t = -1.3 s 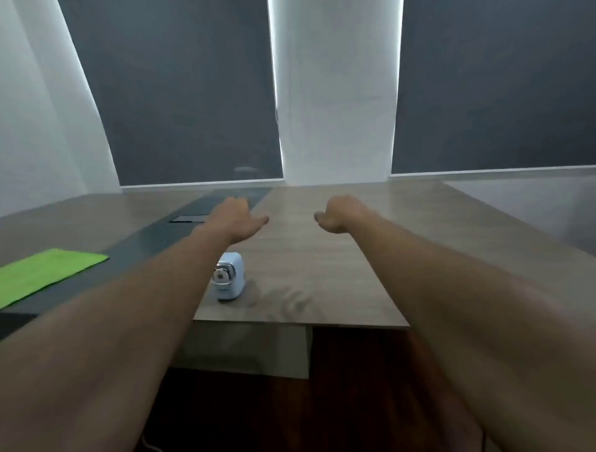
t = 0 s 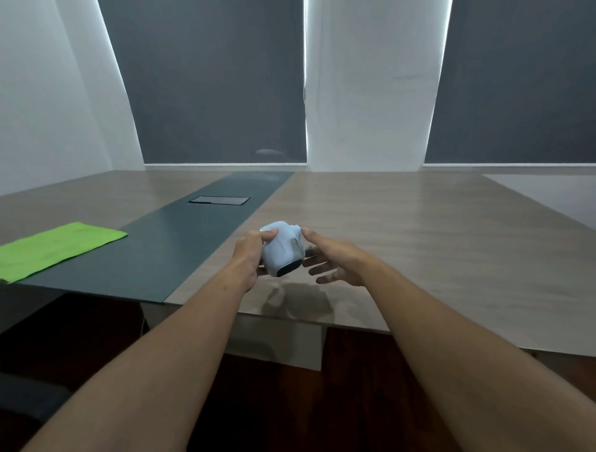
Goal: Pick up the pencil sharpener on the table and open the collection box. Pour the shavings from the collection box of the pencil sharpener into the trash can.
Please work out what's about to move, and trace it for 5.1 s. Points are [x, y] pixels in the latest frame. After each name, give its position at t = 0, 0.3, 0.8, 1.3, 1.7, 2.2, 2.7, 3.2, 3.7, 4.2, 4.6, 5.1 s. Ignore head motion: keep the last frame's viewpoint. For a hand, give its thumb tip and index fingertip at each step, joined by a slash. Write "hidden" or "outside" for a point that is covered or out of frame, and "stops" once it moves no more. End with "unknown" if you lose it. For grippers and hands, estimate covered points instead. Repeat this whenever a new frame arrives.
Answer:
light blue pencil sharpener: [282, 248] [304, 245] [321, 240] [318, 243] [317, 254] [319, 261] stops
translucent shavings collection box: hidden hidden [336, 251] [350, 251] [360, 257] [385, 254] [571, 266] outside outside outside outside outside
left hand: [278, 233]/[276, 235] [300, 230]/[301, 232] [318, 226]/[317, 224] [318, 233]/[312, 227] [324, 254]/[308, 234] [339, 245]/[309, 227] [515, 249]/[479, 247] outside outside outside outside outside
right hand: [302, 230]/[301, 258] [313, 239]/[316, 256] [333, 237]/[330, 249] [356, 240]/[355, 245] [366, 260]/[370, 249] [395, 250]/[396, 248] [592, 267]/[591, 262] outside outside outside outside outside

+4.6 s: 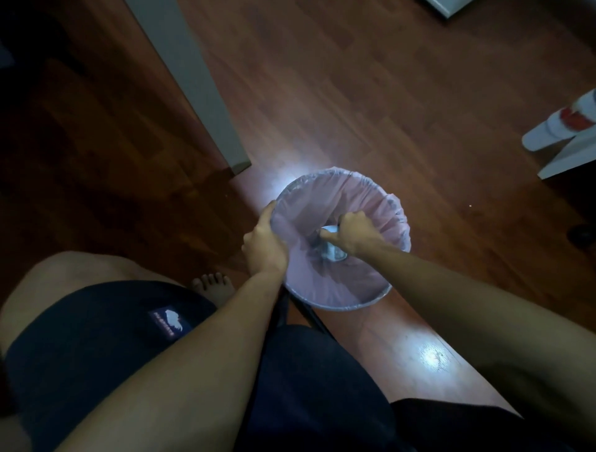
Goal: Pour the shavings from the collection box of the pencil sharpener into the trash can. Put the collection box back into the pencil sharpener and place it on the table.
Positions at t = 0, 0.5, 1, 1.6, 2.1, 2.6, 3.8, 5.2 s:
translucent shavings collection box: [332, 243] [333, 238] [325, 173] hidden hidden hidden hidden hidden
left hand: [266, 238]/[272, 203] [269, 232]/[271, 203] [258, 157]/[254, 165] unknown
right hand: [321, 230]/[343, 235] [317, 220]/[346, 231] [288, 139]/[333, 166] unknown

